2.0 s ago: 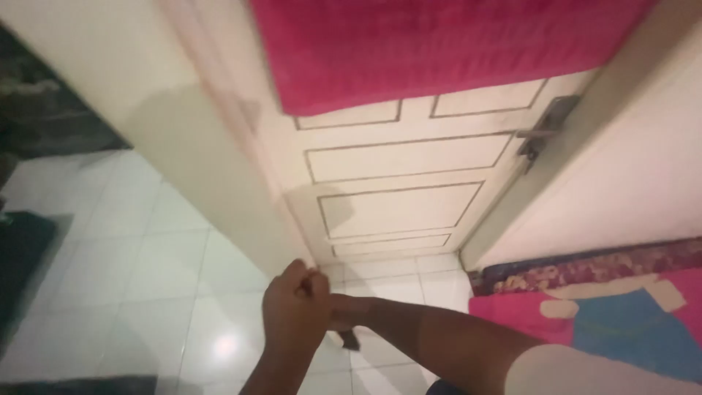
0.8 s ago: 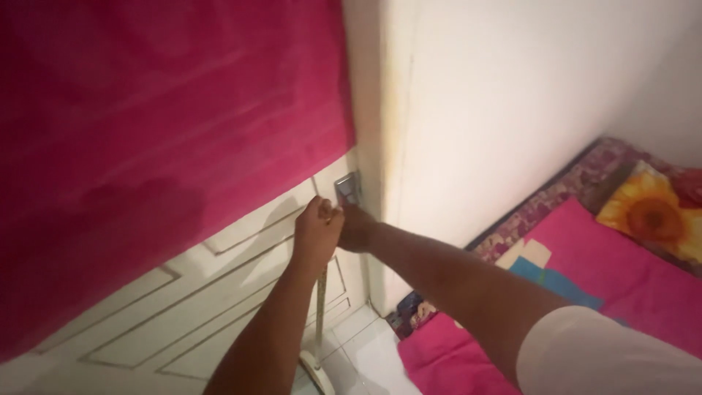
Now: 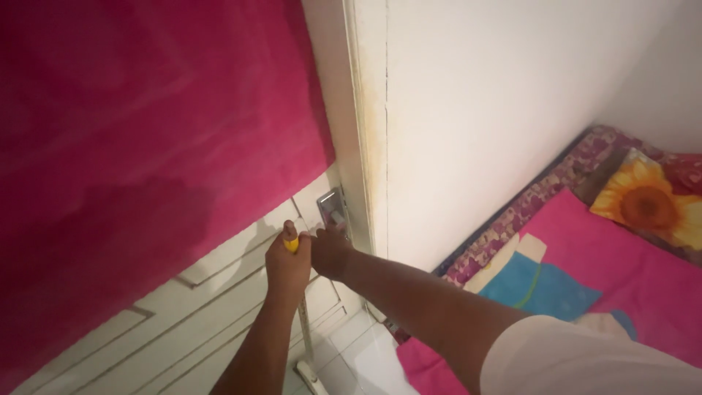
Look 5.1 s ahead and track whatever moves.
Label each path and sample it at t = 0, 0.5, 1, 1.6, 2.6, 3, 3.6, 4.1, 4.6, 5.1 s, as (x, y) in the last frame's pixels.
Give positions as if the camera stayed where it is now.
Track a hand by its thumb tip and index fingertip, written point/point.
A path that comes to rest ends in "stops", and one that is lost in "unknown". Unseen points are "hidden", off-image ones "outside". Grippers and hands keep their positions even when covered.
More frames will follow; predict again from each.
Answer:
broom with yellow-tipped handle: (303, 313) (305, 308) (286, 282) (250, 224) (199, 106) (211, 90) (247, 45) (232, 9) outside outside
white panelled door draped with a pink towel: (186, 197) (186, 207) (198, 202) (142, 178) (100, 125) (88, 104) (88, 104) hidden hidden hidden
left hand: (304, 231)/(304, 239) (303, 227)/(302, 234) (283, 199)/(275, 199) (245, 134)/(239, 132) (204, 37)/(209, 51) outside/(227, 11) outside outside outside outside
right hand: (316, 258)/(313, 252) (328, 265)/(332, 263) (306, 234)/(313, 233) (261, 181)/(258, 160) (216, 129)/(212, 127) (267, 133)/(254, 119) (238, 55)/(239, 58) (225, 24)/(235, 34) (196, 23)/(197, 26) outside

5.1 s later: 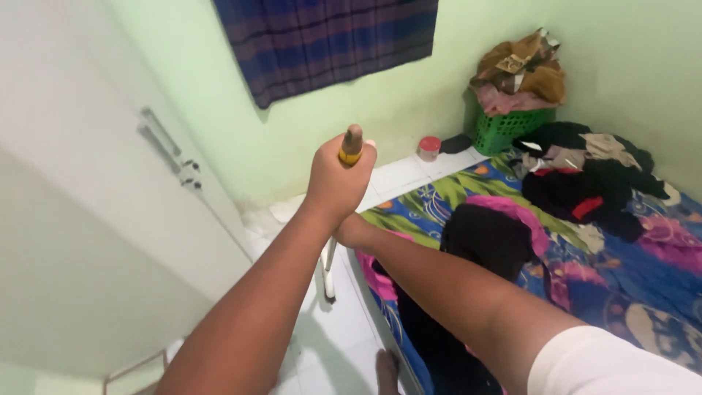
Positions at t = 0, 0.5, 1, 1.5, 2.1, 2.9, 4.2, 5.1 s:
broom with yellow-tipped handle: (335, 236) (327, 122) (330, 63) (364, 55) (401, 42) (449, 44) (464, 42) (462, 53)
left hand: (371, 142)/(362, 161) (348, 54)/(340, 66) (348, 12)/(333, 21) (375, 5)/(362, 14) (407, 10)/(403, 15) (464, 5)/(457, 11) (483, 7)/(477, 11) (469, 26)/(461, 27)
right hand: (312, 219)/(308, 212) (311, 130)/(310, 125) (325, 76)/(326, 74) (362, 72)/(364, 72) (397, 57)/(398, 54) (448, 61)/(453, 62) (453, 64)/(455, 66) (454, 70)/(455, 76)

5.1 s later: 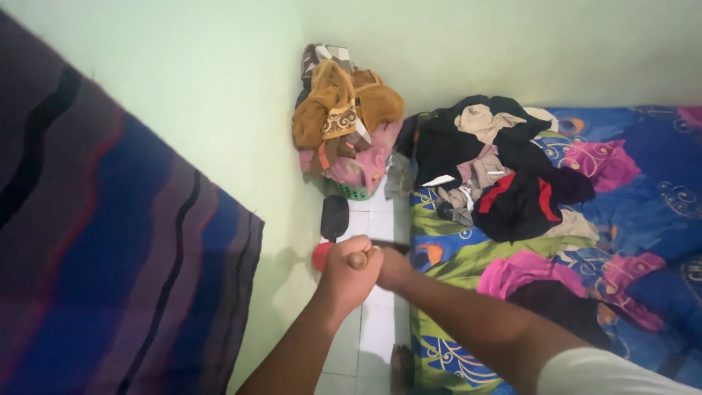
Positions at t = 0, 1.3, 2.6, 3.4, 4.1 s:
broom with yellow-tipped handle: (371, 261) (342, 327) (284, 337) (316, 293) outside
left hand: (375, 252)/(363, 264) (333, 346)/(327, 355) (255, 375)/(252, 382) (298, 316)/(296, 324) outside
right hand: (359, 266)/(361, 264) (338, 331)/(340, 321) (297, 330)/(292, 317) (322, 291)/(324, 286) outside

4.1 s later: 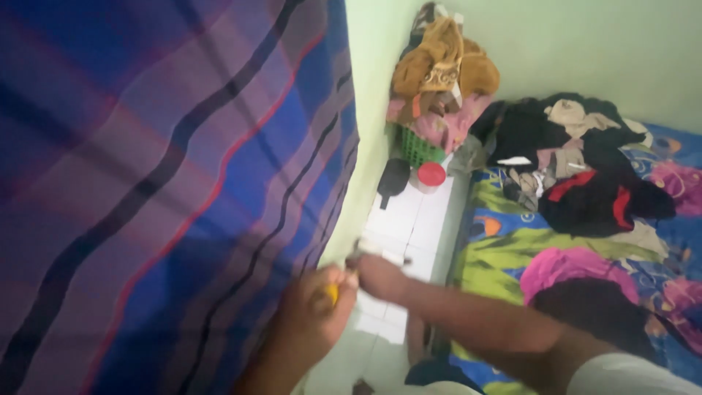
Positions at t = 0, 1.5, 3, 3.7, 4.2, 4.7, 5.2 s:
broom with yellow-tipped handle: (353, 267) (445, 316) outside outside outside outside outside
left hand: (356, 278)/(345, 292) (464, 352)/(455, 354) outside outside outside outside outside
right hand: (353, 277)/(352, 273) (423, 324)/(419, 310) outside outside outside outside outside

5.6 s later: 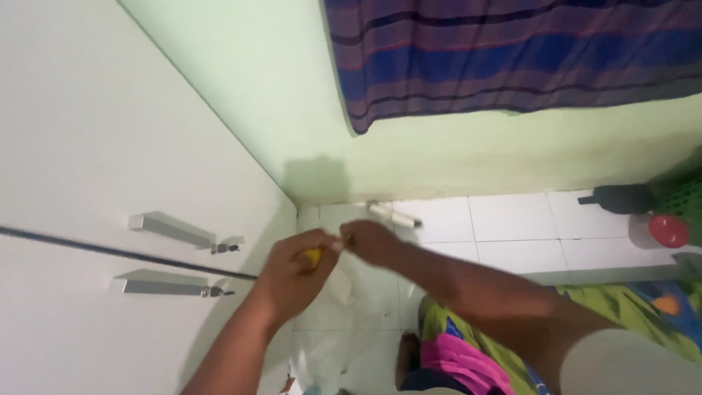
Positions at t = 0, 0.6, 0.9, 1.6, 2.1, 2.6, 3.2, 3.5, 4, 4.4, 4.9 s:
broom with yellow-tipped handle: (344, 239) (325, 272) (286, 286) (291, 234) (272, 264) (326, 235) (311, 333) outside (365, 358) (518, 271) (467, 271)
left hand: (338, 250)/(339, 251) (323, 295)/(323, 290) (275, 290)/(277, 291) (279, 231)/(278, 234) (262, 231)/(245, 254) (331, 234)/(325, 242) (300, 331)/(287, 355) outside outside (543, 283)/(519, 293) (477, 272)/(464, 284)
right hand: (338, 245)/(349, 245) (318, 286)/(312, 281) (285, 291)/(284, 288) (284, 251)/(282, 238) (272, 269)/(268, 256) (320, 247)/(316, 240) (307, 330)/(309, 324) outside (348, 325)/(364, 317) (505, 262)/(508, 258) (446, 273)/(443, 269)

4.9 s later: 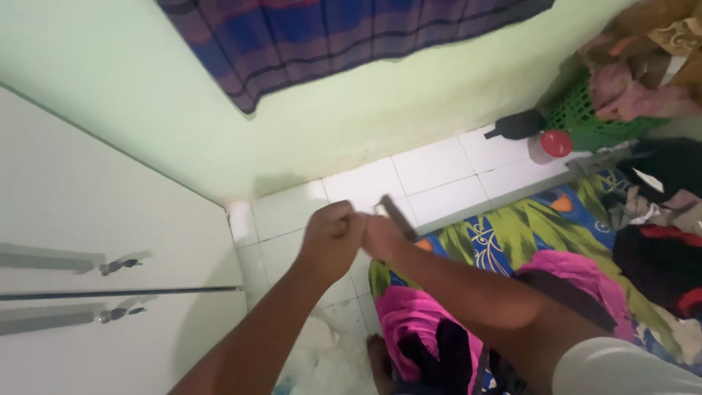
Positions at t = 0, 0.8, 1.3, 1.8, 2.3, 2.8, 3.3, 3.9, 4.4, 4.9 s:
broom with yellow-tipped handle: (367, 222) (237, 330) (292, 273) outside outside outside outside outside outside outside
left hand: (361, 218)/(353, 233) (190, 370)/(203, 377) (289, 303)/(285, 306) outside outside outside outside outside outside outside
right hand: (358, 231)/(357, 228) (253, 329)/(256, 317) (299, 279)/(290, 263) (276, 393)/outside outside outside outside outside outside outside

